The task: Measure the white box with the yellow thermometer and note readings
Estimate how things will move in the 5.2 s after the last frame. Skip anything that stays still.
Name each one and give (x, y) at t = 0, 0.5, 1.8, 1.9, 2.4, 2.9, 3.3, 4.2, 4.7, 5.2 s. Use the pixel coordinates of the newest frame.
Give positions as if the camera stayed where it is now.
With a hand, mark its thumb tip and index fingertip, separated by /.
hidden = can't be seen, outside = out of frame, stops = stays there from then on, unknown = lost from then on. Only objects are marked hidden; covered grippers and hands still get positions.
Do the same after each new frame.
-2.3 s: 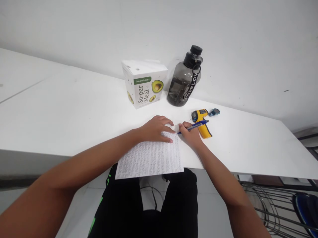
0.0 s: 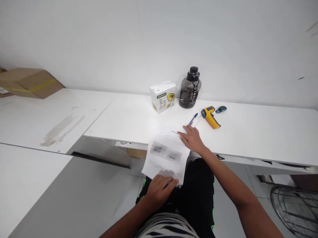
white Super Meal box: (163, 97) (163, 97) (163, 97) (163, 97) (163, 97) (163, 97) (163, 97) (163, 97) (159, 106) (172, 150)
yellow infrared thermometer: (210, 116) (210, 116) (210, 116) (210, 116) (210, 116) (210, 116) (210, 116) (206, 113) (211, 139) (196, 173)
sheet of paper with notes: (167, 156) (166, 157) (157, 143) (157, 143) (158, 143) (166, 138) (170, 143) (178, 136) stops
left hand: (172, 183)/(177, 180) (169, 187)/(175, 187) (134, 140)/(130, 141) (134, 140)/(130, 141) (136, 144)/(131, 139) (162, 148)/(169, 139) (155, 138)/(163, 133) (167, 126)/(156, 113) (156, 108)/(148, 106) (161, 149)/(157, 141)
right hand: (182, 136)/(178, 133) (181, 136)/(179, 131) (184, 134)/(184, 128) (184, 134)/(184, 128) (186, 132)/(184, 128) (196, 124)/(188, 119) (195, 125)/(190, 121) (205, 120)/(211, 115) (206, 146)/(204, 136) (199, 201)/(191, 168)

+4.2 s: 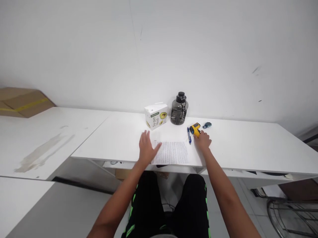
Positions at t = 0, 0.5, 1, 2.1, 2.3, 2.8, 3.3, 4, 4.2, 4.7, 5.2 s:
white Super Meal box: (157, 116) (153, 125) (165, 166) (137, 131) (134, 128) (133, 128) (133, 127) (136, 121) (136, 118) stops
yellow infrared thermometer: (196, 130) (200, 153) (188, 189) (205, 181) (204, 181) (201, 178) (202, 147) (202, 136) (202, 133) (203, 136) (203, 136)
blue pen: (189, 136) (189, 136) (189, 136) (189, 136) (189, 136) (189, 136) (189, 136) (189, 136) (189, 136) (185, 133) (186, 118)
sheet of paper with notes: (170, 152) (170, 152) (170, 152) (170, 152) (170, 152) (170, 152) (170, 152) (170, 152) (170, 152) (171, 154) (175, 147)
left hand: (161, 143)/(150, 131) (150, 126)/(143, 125) (155, 166)/(151, 159) unknown
right hand: (195, 135)/(200, 131) (197, 160)/(194, 152) (191, 215)/(183, 183) (196, 190)/(199, 178) (196, 190)/(199, 182) (194, 187)/(196, 182) (200, 157)/(205, 147) (200, 141)/(206, 137) (200, 139)/(206, 135) (183, 130)/(184, 125) (191, 119)/(191, 113)

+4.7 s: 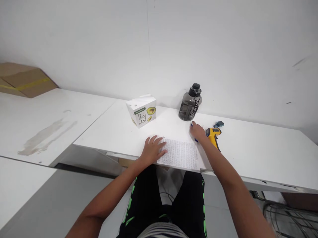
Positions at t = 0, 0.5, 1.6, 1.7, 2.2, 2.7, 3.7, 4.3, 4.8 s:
blue pen: (193, 131) (198, 114) (189, 127) (188, 127) (188, 126) (187, 124) (186, 124) (185, 125) (191, 129)
sheet of paper with notes: (177, 153) (182, 144) (188, 141) (188, 141) (187, 140) (187, 140) (187, 140) (186, 138) (211, 148)
left hand: (165, 150)/(166, 143) (183, 150)/(180, 141) (180, 148)/(181, 140) (180, 148)/(181, 140) (180, 148)/(182, 142) (180, 148)/(182, 141) (180, 148)/(182, 141) (180, 147)/(181, 142) (180, 138)/(180, 138)
right hand: (192, 127)/(193, 122) (204, 117)/(206, 110) (181, 129)/(184, 136) (181, 129)/(184, 136) (181, 129)/(184, 136) (181, 129)/(185, 136) (182, 129)/(188, 136) (182, 130)/(182, 130) (186, 129)/(182, 120)

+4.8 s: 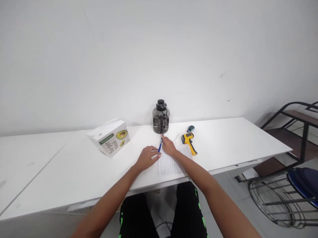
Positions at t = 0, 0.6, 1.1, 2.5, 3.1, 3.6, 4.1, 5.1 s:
white Super Meal box: (110, 138) (110, 138) (109, 137) (143, 213) (143, 212) (146, 209) (116, 148) (115, 145)
yellow infrared thermometer: (189, 142) (188, 139) (191, 139) (180, 235) outside (181, 231) (190, 199) (190, 194)
blue pen: (160, 145) (158, 160) stops
sheet of paper with notes: (172, 161) (185, 232) stops
left hand: (159, 154)/(160, 154) (149, 167)/(148, 162) (117, 146)/(98, 144) (129, 231)/(121, 202) (129, 231)/(119, 202) (132, 226)/(121, 201) (121, 155)/(102, 156) (125, 156)/(104, 155)
right hand: (164, 142)/(158, 135) (185, 145)/(190, 143) (190, 144)/(193, 140) outside/(171, 229) outside/(169, 233) outside (185, 219)/(184, 199) (184, 209)/(185, 196)

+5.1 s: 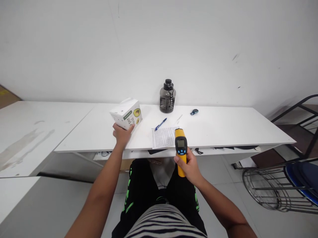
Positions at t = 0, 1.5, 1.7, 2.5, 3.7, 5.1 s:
yellow infrared thermometer: (181, 149) (196, 125) stops
blue pen: (160, 124) (160, 124) (153, 119) (158, 106) (160, 116) (160, 115)
left hand: (134, 125)/(118, 122) (162, 146)/(162, 138) (177, 157)/(176, 140) (177, 148)/(182, 142) stops
right hand: (175, 156)/(177, 151) (175, 125)/(172, 119) (166, 124)/(164, 124) (164, 119)/(163, 120) (159, 125)/(164, 129) (158, 122)/(166, 128)

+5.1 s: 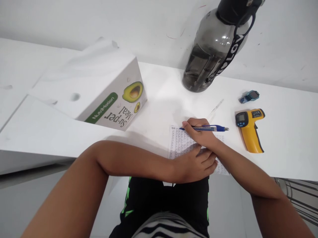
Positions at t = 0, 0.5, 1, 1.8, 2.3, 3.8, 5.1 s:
yellow infrared thermometer: (249, 128) (249, 128) (249, 128) (249, 128) (249, 128) (249, 128) outside
blue pen: (204, 128) (205, 128) (205, 129) (206, 130) (205, 130) (183, 107) hidden
right hand: (182, 121)/(195, 133) (182, 123)/(195, 134) (182, 122)/(193, 134) (185, 119)/(181, 118) (185, 120)/(178, 123) (198, 111)/(194, 104) unknown

